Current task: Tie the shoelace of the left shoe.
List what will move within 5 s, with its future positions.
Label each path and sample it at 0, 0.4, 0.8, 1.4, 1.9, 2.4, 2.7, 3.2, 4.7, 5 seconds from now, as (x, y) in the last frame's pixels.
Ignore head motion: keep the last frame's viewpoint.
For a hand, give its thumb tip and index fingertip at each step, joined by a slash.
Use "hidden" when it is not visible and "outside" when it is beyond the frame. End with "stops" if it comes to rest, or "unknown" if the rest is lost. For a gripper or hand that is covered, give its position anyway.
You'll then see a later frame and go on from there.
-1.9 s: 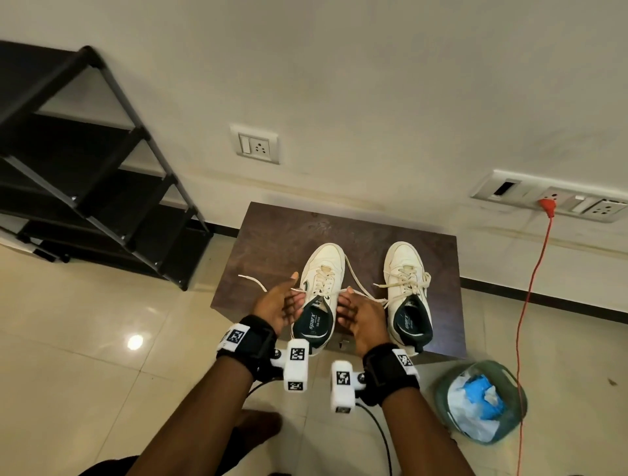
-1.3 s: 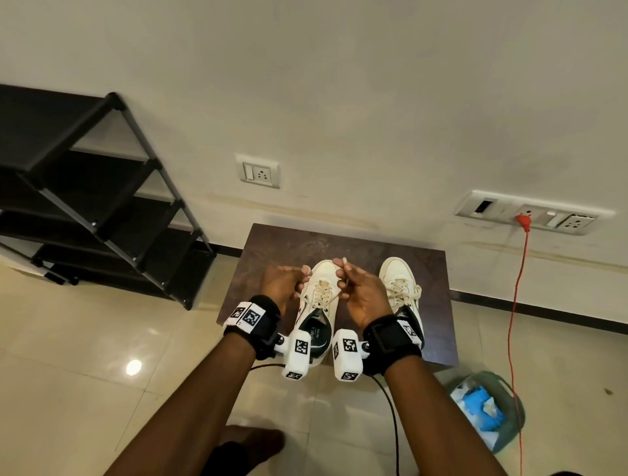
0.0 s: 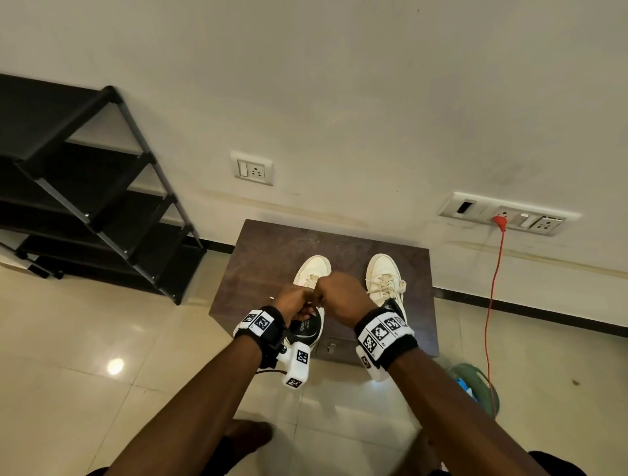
left hand: (313, 300)/(319, 302) (307, 298)/(312, 301) (303, 296)/(303, 305) (298, 288)/(296, 289) (301, 284)/(301, 280) (302, 294)/(305, 296) (306, 293)/(308, 293) (294, 282)/(297, 287) (300, 309)/(296, 295) (289, 309)/(290, 307)
right hand: (320, 298)/(318, 297) (315, 283)/(304, 283) (301, 287)/(293, 287) (306, 286)/(301, 285) (307, 283)/(305, 283) (320, 288)/(318, 285) (310, 294)/(312, 289) (316, 285)/(317, 287) (322, 306)/(321, 287) (321, 300)/(322, 299)

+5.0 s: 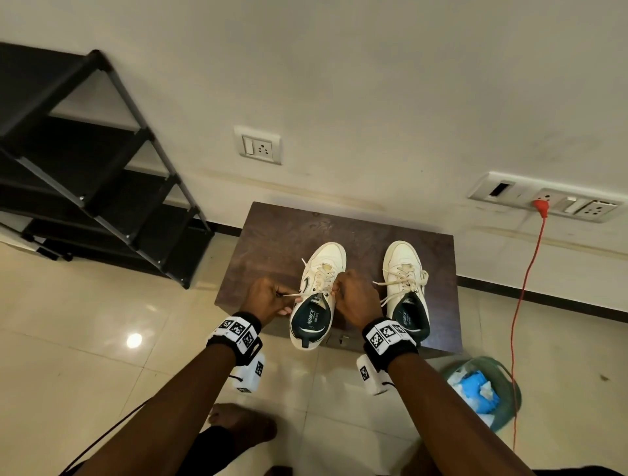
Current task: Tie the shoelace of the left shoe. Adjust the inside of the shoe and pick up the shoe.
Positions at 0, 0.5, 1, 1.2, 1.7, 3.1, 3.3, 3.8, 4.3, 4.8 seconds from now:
white sneaker with green lining: (317, 295) (317, 295) (317, 295) (317, 295) (317, 295) (364, 301) (362, 304) (359, 310) (365, 312) (354, 312)
cream shoelace: (319, 288) (311, 282) (311, 281) (310, 283) (424, 385) stops
left hand: (299, 302)/(300, 299) (301, 297)/(299, 304) (298, 296)/(301, 293) (295, 295)/(297, 292) (308, 308)/(295, 307) (362, 349)/(366, 345) (362, 352)/(362, 345) (353, 333)/(355, 331) (386, 391)/(384, 374) (363, 395)/(370, 386)
right hand: (334, 292)/(335, 292) (332, 293)/(329, 284) (330, 289)/(328, 286) (335, 288)/(337, 290) (346, 307)/(352, 297) (386, 330)/(357, 322) (386, 332)/(354, 325) (386, 333)/(356, 322) (392, 336)/(361, 328) (385, 334)/(357, 327)

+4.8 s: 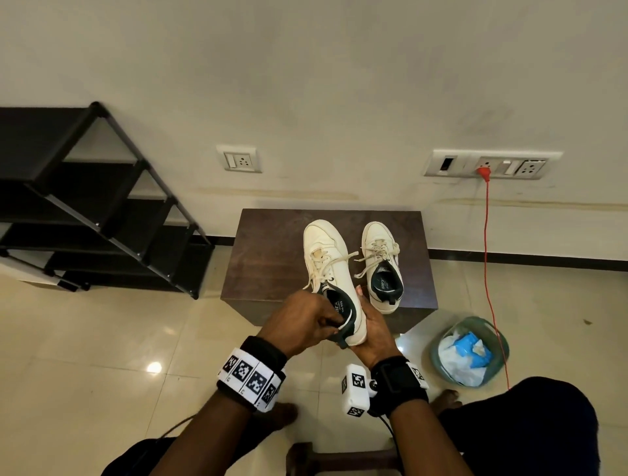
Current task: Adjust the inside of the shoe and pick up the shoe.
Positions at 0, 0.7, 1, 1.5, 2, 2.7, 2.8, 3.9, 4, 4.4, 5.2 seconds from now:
left hand: (339, 332)/(344, 325) (333, 318)/(341, 310) (336, 320)/(343, 314) (343, 321)/(342, 324) (337, 321)/(343, 322) (331, 316)/(347, 303) (329, 319)/(346, 313) (336, 303)/(344, 305) (338, 299)/(348, 299) (336, 299)/(337, 302) (320, 291)/(311, 286)
right hand: (357, 291)/(334, 288) (357, 286)/(336, 287) (358, 286)/(337, 286) (359, 289)/(343, 287) (349, 291)/(331, 289) (354, 285)/(336, 283) (354, 287)/(333, 288) (358, 283)/(341, 277) (360, 283)/(342, 276) (357, 291)/(340, 290) (341, 292)/(319, 296)

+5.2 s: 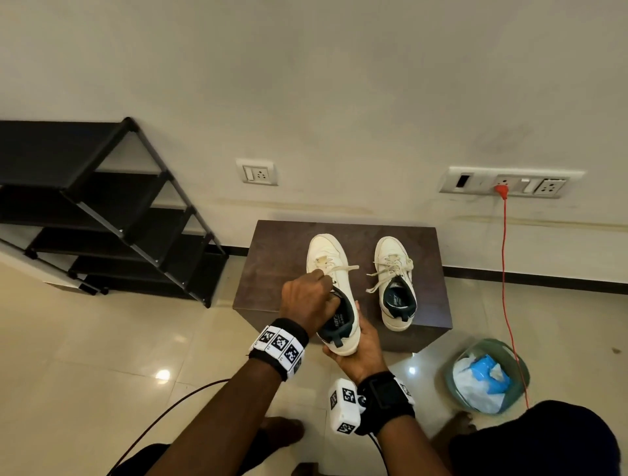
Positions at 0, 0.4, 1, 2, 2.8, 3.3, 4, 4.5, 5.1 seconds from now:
white sneaker with green lining: (334, 292) (321, 283) (316, 273) stops
left hand: (332, 305)/(323, 299) (321, 289)/(316, 280) (314, 274)/(313, 268) (391, 283)/(389, 283) (391, 281)/(396, 281) (391, 283)/(392, 285) (386, 284)/(389, 285) (388, 282)/(396, 283) (379, 280)/(390, 281)
right hand: (353, 307)/(331, 310) (329, 300)/(325, 300) (325, 291)/(323, 295) (401, 308)/(398, 309) (408, 295)/(395, 286) (397, 309)/(393, 307) (399, 307)/(395, 304) (394, 305)/(393, 308) (385, 292)/(387, 292)

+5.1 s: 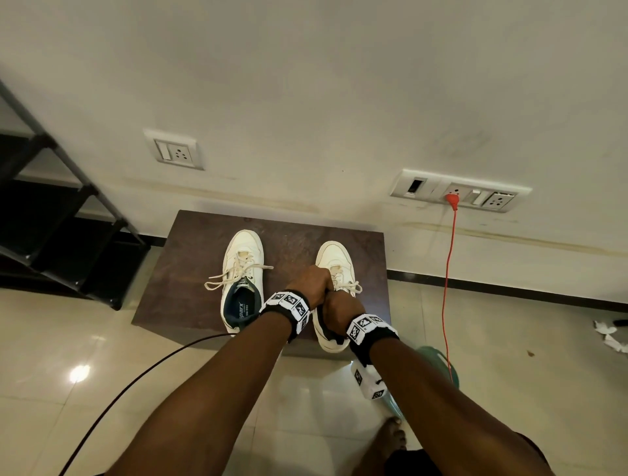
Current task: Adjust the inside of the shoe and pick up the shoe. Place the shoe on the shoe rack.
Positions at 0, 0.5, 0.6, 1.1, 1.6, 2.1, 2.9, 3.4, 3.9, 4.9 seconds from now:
white sneaker with green lining: (242, 282) (242, 282) (242, 282) (242, 282) (242, 282) (242, 282) (242, 282) (243, 285) (252, 279) (90, 275)
white sneaker with green lining: (336, 292) (336, 291) (337, 289) (337, 293) (337, 292) (338, 293) (337, 300) (334, 296) (290, 280) (153, 250)
left hand: (317, 293)/(330, 295) (331, 294)/(329, 290) (328, 296)/(328, 292) (325, 297)/(327, 291) (328, 294)/(329, 288) (329, 293)/(331, 287) (316, 297)/(319, 288) (238, 311)/(230, 306) (237, 291)/(240, 287) (62, 300)/(71, 293)
right hand: (323, 308)/(326, 307) (323, 319)/(323, 321) (327, 327)/(324, 328) (327, 334)/(330, 345) (316, 311)/(316, 312) (313, 341)/(324, 337) (344, 322)/(344, 313) (341, 304)/(343, 307) (299, 283)/(305, 269) (164, 259)/(175, 230)

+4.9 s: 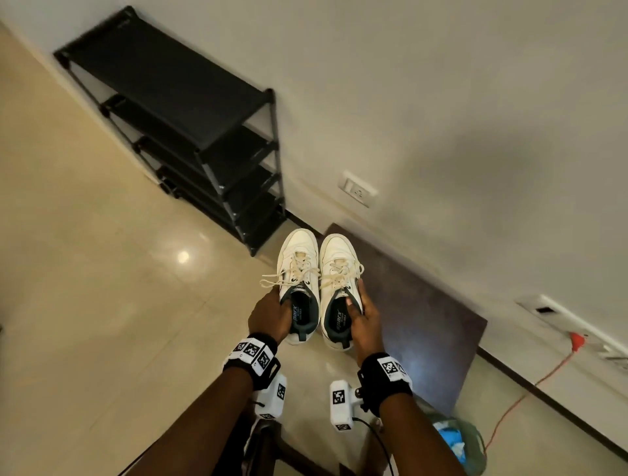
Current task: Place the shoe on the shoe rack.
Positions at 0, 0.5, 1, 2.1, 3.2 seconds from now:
white sneaker with green lining: (298, 285) (159, 256) (19, 224) (112, 138) (160, 142)
white sneaker with green lining: (339, 290) (200, 244) (65, 209) (147, 152) (177, 155)
left hand: (286, 298)/(286, 290) (133, 271)/(138, 265) outside (86, 127)/(100, 134) (156, 119)/(159, 114)
right hand: (345, 301)/(355, 281) (207, 250)/(216, 226) (71, 213)/(88, 192) (142, 167)/(165, 153) (194, 149)/(198, 149)

